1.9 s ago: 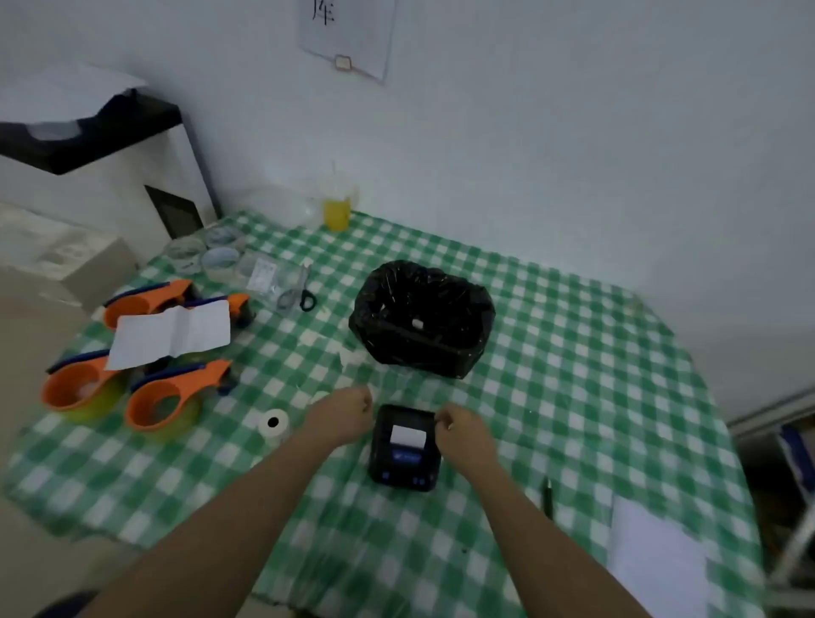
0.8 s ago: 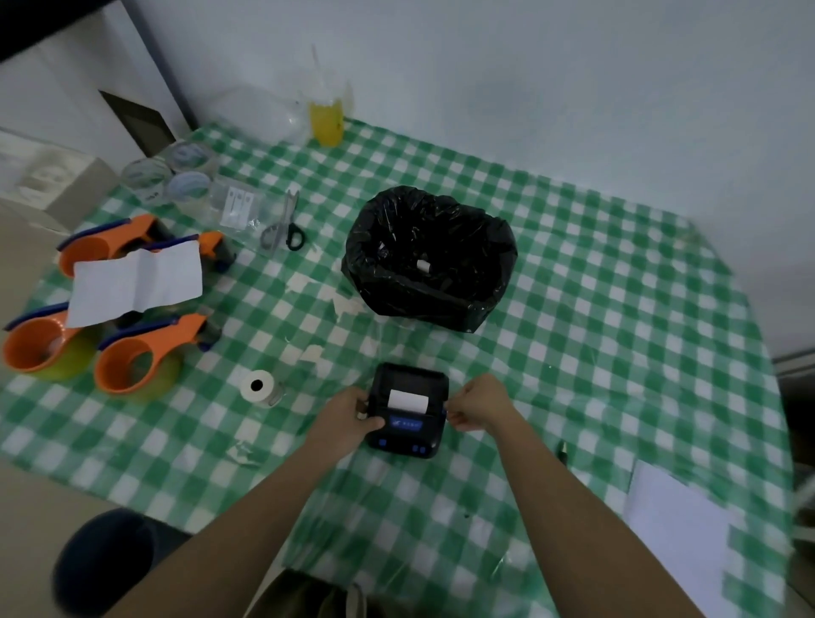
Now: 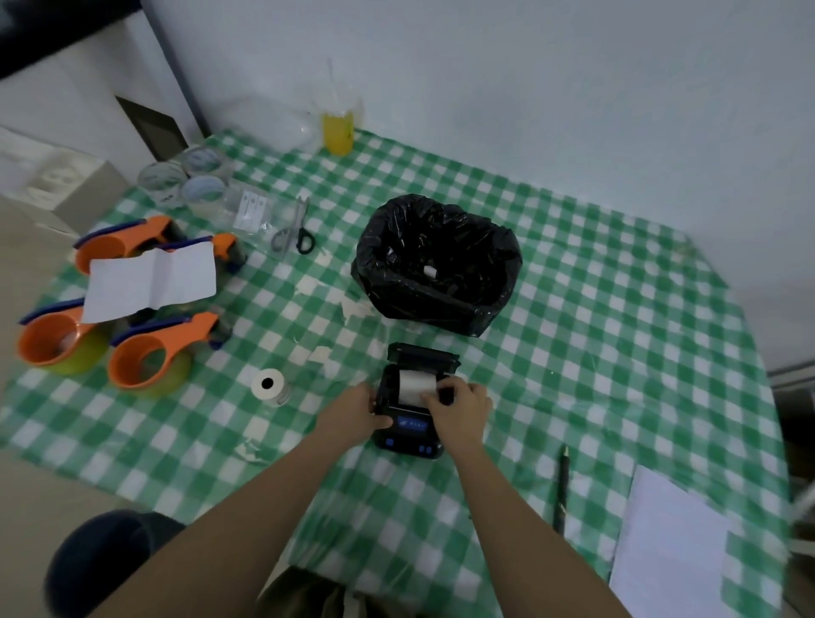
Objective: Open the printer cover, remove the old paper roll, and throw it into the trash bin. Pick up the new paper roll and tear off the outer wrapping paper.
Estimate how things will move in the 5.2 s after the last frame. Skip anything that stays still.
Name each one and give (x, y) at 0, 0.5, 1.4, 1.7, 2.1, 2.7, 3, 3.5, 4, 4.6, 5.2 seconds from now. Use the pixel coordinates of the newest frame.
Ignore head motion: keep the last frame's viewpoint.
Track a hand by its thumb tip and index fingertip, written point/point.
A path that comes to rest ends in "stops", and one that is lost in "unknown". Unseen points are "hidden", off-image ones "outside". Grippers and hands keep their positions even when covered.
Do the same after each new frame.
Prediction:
old white paper roll: (416, 387) (426, 365) (424, 260) (437, 261) stops
new white paper roll: (270, 387) (270, 387) (273, 384) (273, 383) (347, 347) (404, 341) (407, 330) (422, 323) (432, 331) (437, 324) (442, 319)
red-and-white wrapper seal: hidden hidden hidden hidden (353, 347) (409, 332) (415, 325) (426, 312) (436, 313) (443, 305) (440, 299)
left hand: (391, 416)/(376, 399) (401, 391)/(395, 357) (301, 377)/(280, 345) (278, 398)/(272, 365) (338, 350)/(336, 324) (393, 340)/(397, 302) (398, 326)/(406, 293) (413, 319)/(426, 282) (431, 321)/(438, 300) (435, 315)/(435, 312) (434, 299)/(434, 303)
right hand: (424, 395)/(436, 387) (435, 376)/(437, 376) (407, 283)/(416, 264) (361, 351)/(356, 336) (377, 359)/(377, 337) (420, 339)/(414, 334) (429, 327)/(432, 305) (432, 319)/(427, 304) (445, 319)/(432, 314) (447, 307)/(437, 314) (451, 305)/(442, 312)

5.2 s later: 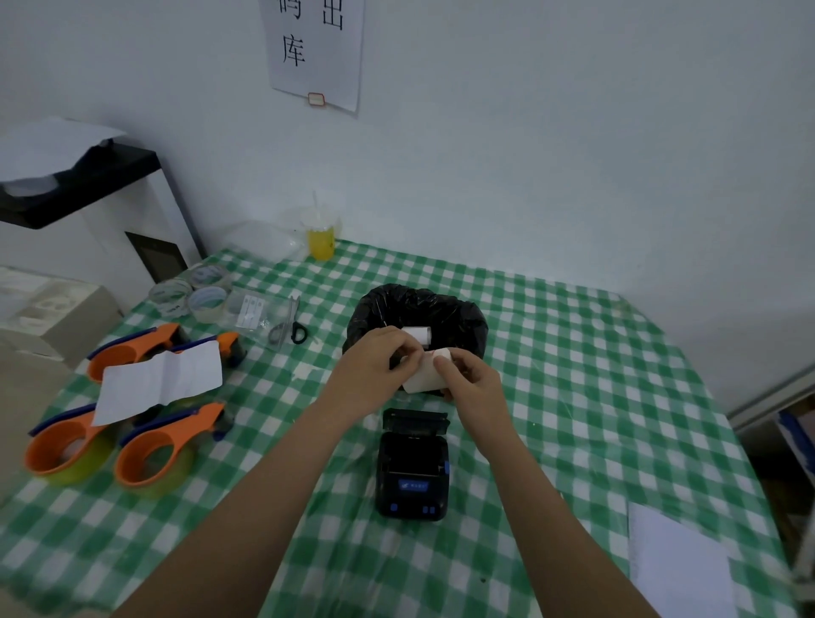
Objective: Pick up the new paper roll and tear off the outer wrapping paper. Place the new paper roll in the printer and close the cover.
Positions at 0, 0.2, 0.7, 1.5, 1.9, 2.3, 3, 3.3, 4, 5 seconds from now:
new white paper roll: (428, 370) (430, 372) (424, 376) (419, 379) (417, 381) (418, 378) (461, 342) (463, 342) (464, 343) (437, 379)
red-and-white wrapper seal: (424, 354) (428, 356) (427, 357) (418, 353) (416, 355) (410, 345) (413, 331) (413, 331) (425, 316) (420, 350)
left hand: (419, 354)/(420, 358) (422, 360)/(426, 360) (422, 353)/(425, 354) (414, 342)/(415, 352) (410, 341)/(411, 350) (405, 330)/(409, 339) (416, 322)/(411, 328) (410, 319)/(414, 321) (419, 313)/(418, 318) (437, 392)/(438, 365)
right hand: (433, 357)/(427, 366) (440, 360)/(430, 358) (435, 362)/(422, 360) (431, 377)/(419, 356) (430, 380)/(418, 362) (431, 378)/(420, 361) (472, 344)/(468, 336) (473, 345)/(469, 337) (474, 346)/(471, 338) (451, 386)/(446, 365)

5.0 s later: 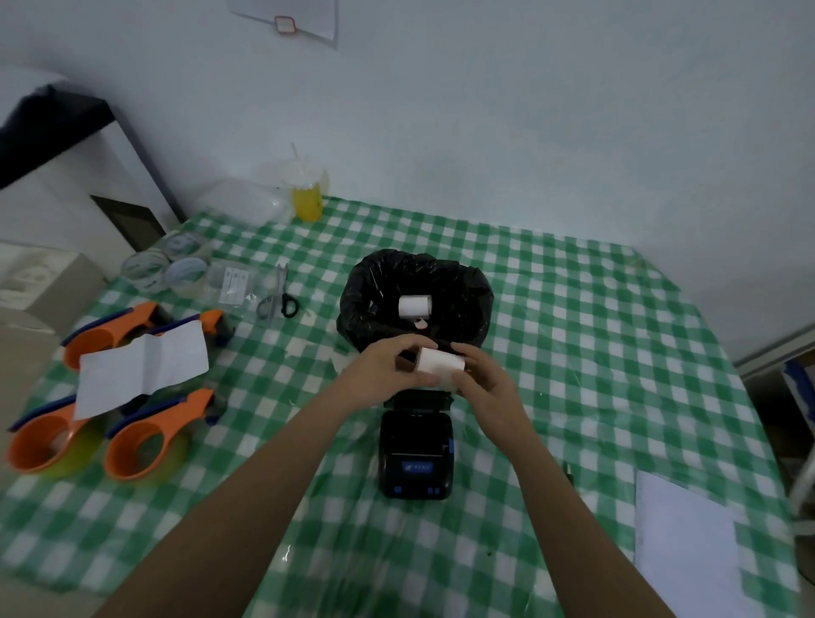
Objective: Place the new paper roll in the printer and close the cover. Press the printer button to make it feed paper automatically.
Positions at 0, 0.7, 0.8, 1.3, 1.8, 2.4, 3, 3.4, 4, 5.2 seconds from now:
new white paper roll: (439, 367) (418, 430) (416, 433) (417, 434) (417, 434) (419, 434) (421, 448) stops
left hand: (440, 380)/(440, 349) (391, 420)/(386, 400) (387, 415)/(383, 395) (400, 402)/(402, 382) (399, 405)/(403, 385) (392, 411)/(403, 388) (385, 440)/(399, 419) (387, 438)/(400, 428) (397, 439)/(386, 425) (395, 490)/(386, 456)
right hand: (455, 371)/(449, 348) (429, 438)/(428, 415) (428, 438)/(425, 417) (430, 443)/(430, 441) (434, 468)/(430, 461) (439, 474)/(430, 465) (428, 449)/(429, 454) (441, 423)/(447, 430) (435, 439)/(456, 426) (462, 490)/(457, 480)

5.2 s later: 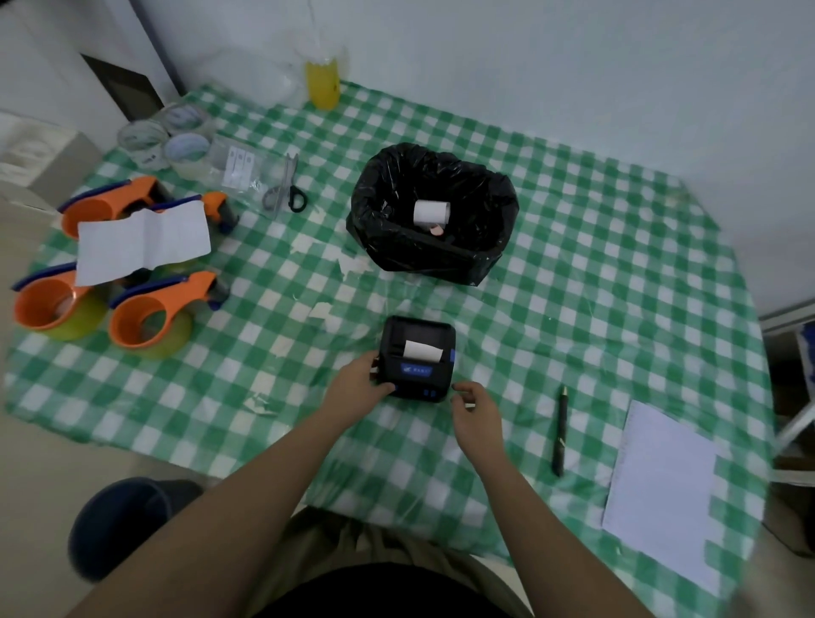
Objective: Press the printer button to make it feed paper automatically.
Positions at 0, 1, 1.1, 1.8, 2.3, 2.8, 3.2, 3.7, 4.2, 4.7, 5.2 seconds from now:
right hand: (458, 395)/(453, 386) (460, 391)/(453, 380) (461, 392)/(454, 380) (459, 403)/(452, 393) (459, 399)/(454, 390) (451, 401)/(450, 391) (440, 395)/(452, 382) stops

